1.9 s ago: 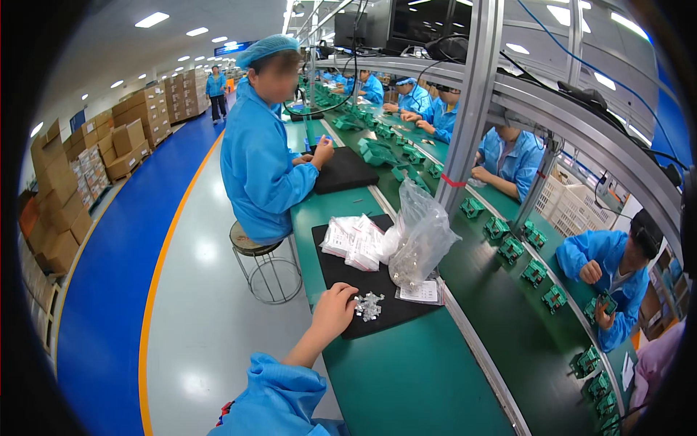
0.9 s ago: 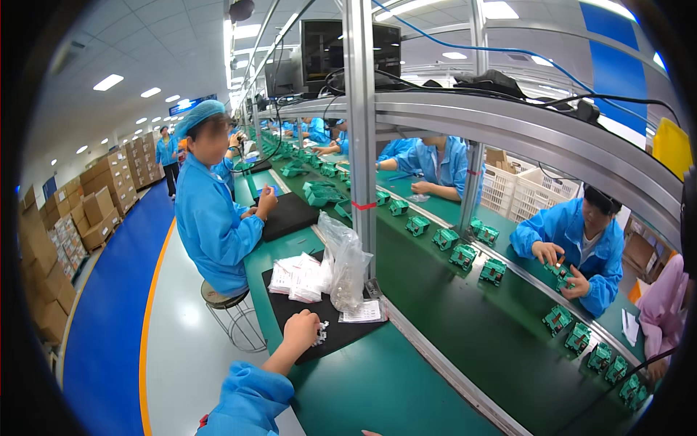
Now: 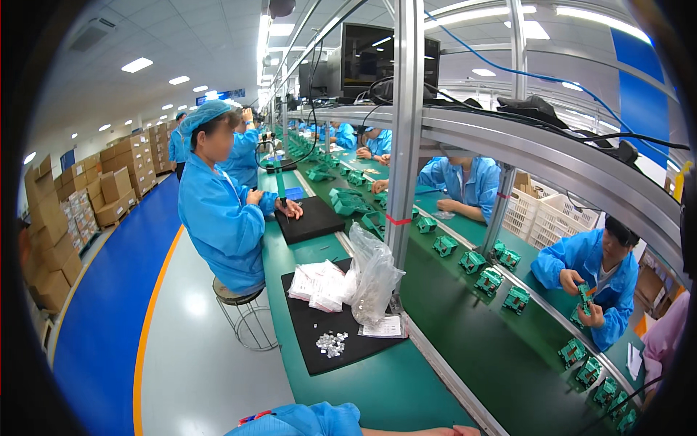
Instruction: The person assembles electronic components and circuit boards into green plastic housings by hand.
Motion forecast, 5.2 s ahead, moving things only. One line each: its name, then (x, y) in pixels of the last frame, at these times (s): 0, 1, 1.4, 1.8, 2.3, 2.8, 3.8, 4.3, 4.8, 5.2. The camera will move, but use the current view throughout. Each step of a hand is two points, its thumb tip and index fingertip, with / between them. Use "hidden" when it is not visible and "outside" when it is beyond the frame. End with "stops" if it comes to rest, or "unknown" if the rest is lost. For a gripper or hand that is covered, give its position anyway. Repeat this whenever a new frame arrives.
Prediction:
left hand: outside outside outside outside (463, 434)/outside (456, 434)/outside outside (458, 423)/(463, 430) (449, 398)/(436, 414) (446, 399)/(432, 413)
right hand: outside/(457, 431) outside/(457, 426) (463, 435)/(466, 415) outside/(464, 423) outside/(461, 419) outside/(464, 435) outside outside outside outside

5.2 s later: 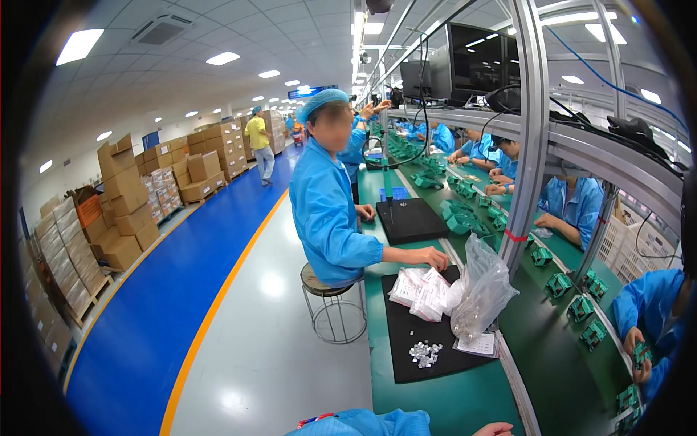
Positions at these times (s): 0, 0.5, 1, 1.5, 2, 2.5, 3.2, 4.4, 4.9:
left hand: (510, 425)/outside (511, 431)/outside (494, 423)/(487, 434) (495, 426)/(501, 429) (490, 428)/(498, 431) outside outside stops

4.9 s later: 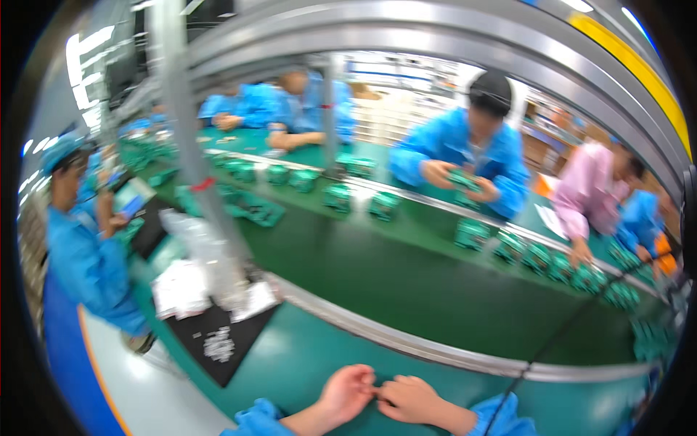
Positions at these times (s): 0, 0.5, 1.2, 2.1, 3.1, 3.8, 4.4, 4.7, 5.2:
green plastic housing with round black speaker: (256, 209) (256, 209) (256, 209) (256, 209) (256, 209) (256, 209) (314, 237) (398, 369) (396, 396)
left hand: (361, 368)/(367, 372) (402, 377)/(400, 388) (399, 378)/(405, 379) (368, 359)/(373, 371) (377, 364)/(379, 375) (359, 287)/(363, 284) (339, 263)/(330, 260) (396, 423)/(388, 413) outside
right hand: (384, 404)/(382, 396) (407, 381)/(412, 381) (408, 379)/(413, 378) (400, 384)/(403, 381) (397, 389)/(401, 384) (397, 384)/(399, 382) (407, 378)/(409, 375) (438, 369)/(444, 369) (435, 391)/(439, 390)

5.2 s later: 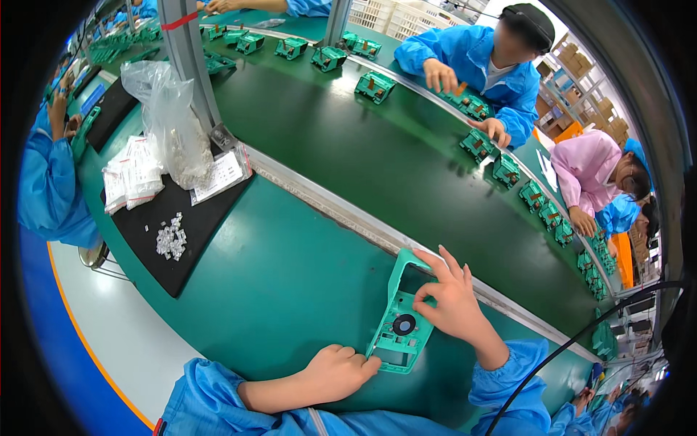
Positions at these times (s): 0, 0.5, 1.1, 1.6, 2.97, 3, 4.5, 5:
green plastic housing with round black speaker: (405, 314) (397, 310) (395, 315) (434, 324) hidden hidden hidden hidden
left hand: (371, 373)/(364, 367) (373, 370)/(363, 367) (369, 365)/(360, 362) (368, 355)/(364, 350) (352, 262)/(363, 268) (352, 263)/(364, 269) (365, 273)/(368, 275) (366, 276)/(370, 280)
right hand: (422, 307)/(427, 307) (424, 298)/(426, 298) (425, 295)/(419, 288) (480, 331)/(478, 323) (361, 290)/(363, 285) (363, 289)/(365, 284) (376, 276)/(382, 275) (379, 279)/(381, 277)

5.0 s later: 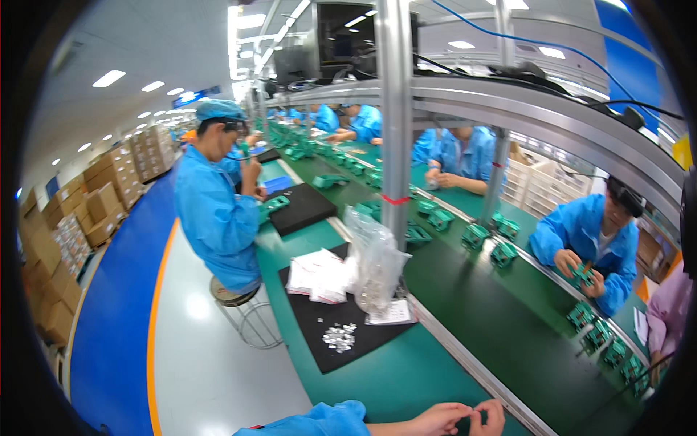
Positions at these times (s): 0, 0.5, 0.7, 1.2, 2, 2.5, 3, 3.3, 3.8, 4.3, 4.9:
right hand: (476, 411)/(478, 411) (473, 399)/(474, 399) (470, 398)/(471, 399) (470, 395)/(470, 396) (475, 391)/(473, 391) (463, 402)/(468, 399) (450, 391)/(455, 390) (457, 390)/(460, 391) (452, 390)/(455, 391) (431, 400)/(438, 397) (430, 402)/(433, 397)

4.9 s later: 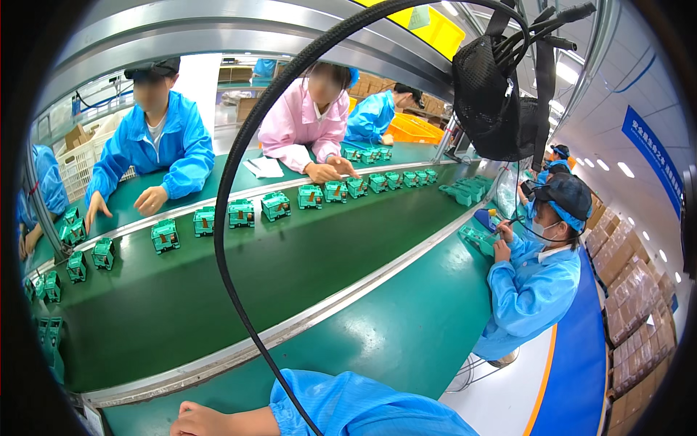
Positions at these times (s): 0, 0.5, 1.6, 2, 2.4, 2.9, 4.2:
green plastic housing with round black speaker: (53, 343) (53, 343) (62, 346) (65, 338) (133, 307) (177, 320) (180, 309)
left hand: (179, 423)/(185, 415) (181, 424)/(190, 415) (76, 353)/(69, 345) (71, 364)/(74, 365) (160, 336)/(158, 338) (193, 347)/(170, 330) (215, 349)/(189, 338)
right hand: outside outside (206, 412)/(210, 411) (203, 414)/(204, 414) (205, 390)/(211, 387) (188, 307)/(190, 303) (193, 308)/(196, 308)

